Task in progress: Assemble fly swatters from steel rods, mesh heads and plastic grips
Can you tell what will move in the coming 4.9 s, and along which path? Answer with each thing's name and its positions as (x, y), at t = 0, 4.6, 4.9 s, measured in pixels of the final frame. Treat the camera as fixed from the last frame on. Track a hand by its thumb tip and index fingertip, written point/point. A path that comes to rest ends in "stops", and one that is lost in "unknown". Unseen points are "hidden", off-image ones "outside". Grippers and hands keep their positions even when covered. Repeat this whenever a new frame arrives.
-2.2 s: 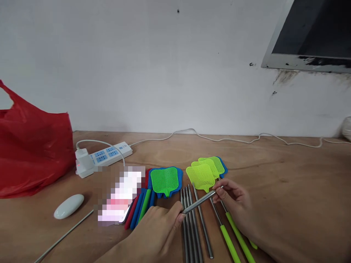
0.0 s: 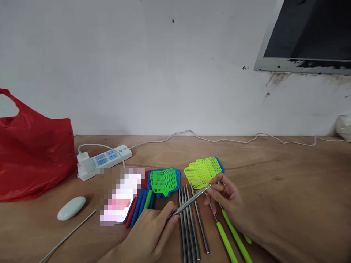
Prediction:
telescopic steel rod: (192, 199) (200, 225) (200, 225)
white charging cable: (78, 227) (108, 234) (109, 231)
left hand: (175, 217)/(175, 226) (97, 247)/(103, 241) (100, 245)/(105, 237)
right hand: (208, 187)/(211, 187) (136, 163)/(142, 170) (127, 168)/(137, 174)

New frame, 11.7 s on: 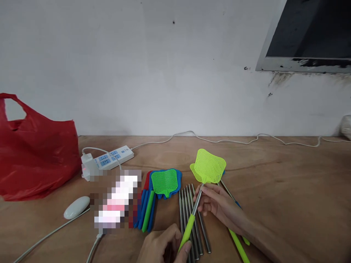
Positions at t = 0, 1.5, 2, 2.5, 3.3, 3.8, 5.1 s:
lime mesh swatter head: (210, 167) (219, 168) (223, 170) (229, 156) (227, 157) (227, 158) (207, 158)
lime plastic grip: (186, 234) (183, 222) (186, 225) (170, 219) (160, 218) (158, 219) (155, 218)
telescopic steel rod: (197, 201) (199, 199) (200, 202) (208, 198) (208, 202) (208, 204) (227, 216)
right hand: (201, 187)/(197, 194) (198, 193)/(198, 199) (202, 191)/(200, 197) (211, 176)/(208, 183) (210, 178)/(209, 189) (210, 179)/(209, 189) (211, 178)/(205, 184)

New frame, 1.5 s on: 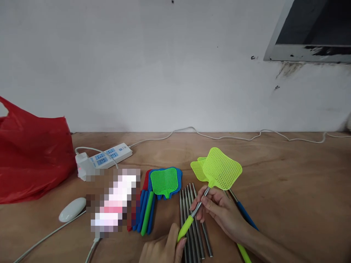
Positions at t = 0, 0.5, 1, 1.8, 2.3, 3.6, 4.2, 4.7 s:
lime mesh swatter head: (222, 169) (227, 171) (233, 155) (231, 157) (230, 157) (209, 157) (183, 177) (182, 179)
lime plastic grip: (184, 229) (187, 237) (170, 224) (159, 221) (157, 226) (153, 229) stops
telescopic steel rod: (200, 202) (202, 206) (210, 201) (210, 204) (210, 206) (229, 219) (231, 222) (227, 222)
right hand: (200, 197)/(199, 201) (204, 194)/(201, 199) (214, 177)/(210, 184) (212, 180)/(211, 189) (212, 180)/(211, 190) (213, 178)/(207, 184) (202, 198)/(199, 209) (199, 201)/(202, 215)

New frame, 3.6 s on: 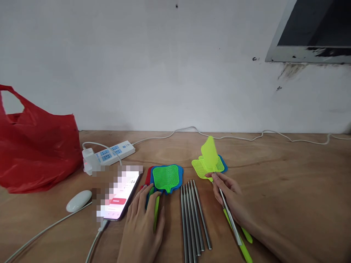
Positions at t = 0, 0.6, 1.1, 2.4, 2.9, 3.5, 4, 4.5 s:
lime mesh swatter head: (210, 154) (184, 173) (183, 174) (167, 175) stops
telescopic steel rod: (229, 213) (230, 215) (226, 217) (233, 212) (235, 212) (202, 185) (188, 188) (192, 191)
left hand: (157, 210)/(162, 195) (162, 212)/(161, 194) (174, 173)/(173, 164) (163, 164)/(165, 164) (171, 182)/(175, 178) (168, 181)/(173, 177) (177, 199)/(179, 193) (176, 199)/(173, 206)
right hand: (213, 175)/(207, 181) (202, 192)/(199, 203) (200, 196)/(202, 210) (208, 178)/(208, 193) (210, 175)/(210, 191) (219, 171)/(215, 175) (209, 180)/(200, 182) (208, 184)/(207, 186)

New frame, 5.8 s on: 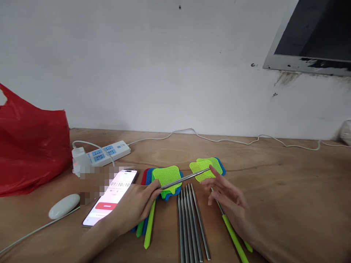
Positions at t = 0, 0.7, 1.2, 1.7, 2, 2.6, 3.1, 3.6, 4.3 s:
telescopic steel rod: (200, 221) (200, 221) (200, 221) (200, 221) (200, 221) (200, 221) (200, 221) (200, 222) (198, 213)
telescopic steel rod: (184, 179) (182, 185) (193, 196) (198, 200) (225, 210) (204, 223) (203, 223) (203, 221) (201, 213)
left hand: (160, 191)/(158, 196) (165, 196)/(164, 202) (171, 209)/(170, 213) (173, 211)/(172, 210) (170, 200)/(169, 208) (173, 219)/(175, 225) (176, 232)/(184, 221) (180, 249)/(183, 222) (181, 259)/(178, 232)
right hand: (213, 191)/(211, 168) (209, 196)/(203, 174) (212, 194)/(203, 185) (225, 177)/(216, 182) (222, 168)/(217, 173) (205, 198)/(209, 203) (204, 226)/(211, 228) outside/(214, 239) (201, 256)/(209, 227)

